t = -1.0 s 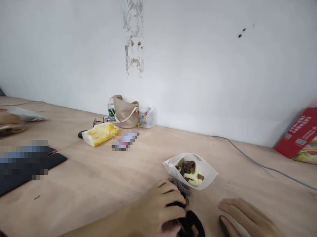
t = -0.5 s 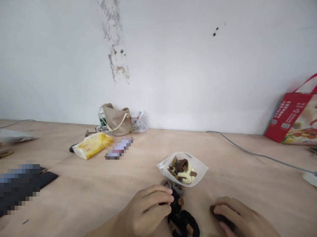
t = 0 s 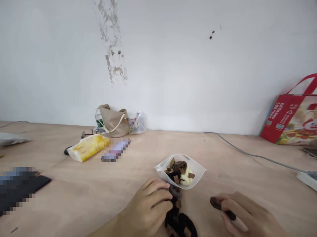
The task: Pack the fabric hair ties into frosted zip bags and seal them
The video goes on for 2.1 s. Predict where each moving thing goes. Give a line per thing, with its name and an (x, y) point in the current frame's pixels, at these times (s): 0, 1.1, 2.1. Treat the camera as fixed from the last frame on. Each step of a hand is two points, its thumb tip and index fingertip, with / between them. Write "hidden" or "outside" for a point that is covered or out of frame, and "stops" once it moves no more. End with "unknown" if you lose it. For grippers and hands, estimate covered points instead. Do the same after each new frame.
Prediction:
dark brown fabric hair tie: (222, 207) (180, 167) (180, 167)
black fabric hair tie: hidden (176, 208) (189, 209)
left hand: (168, 202)/(176, 210) (158, 204)/(174, 204) (170, 188)/(179, 191)
right hand: (223, 207)/(216, 208) (190, 221)/(184, 217) (199, 207)/(192, 204)

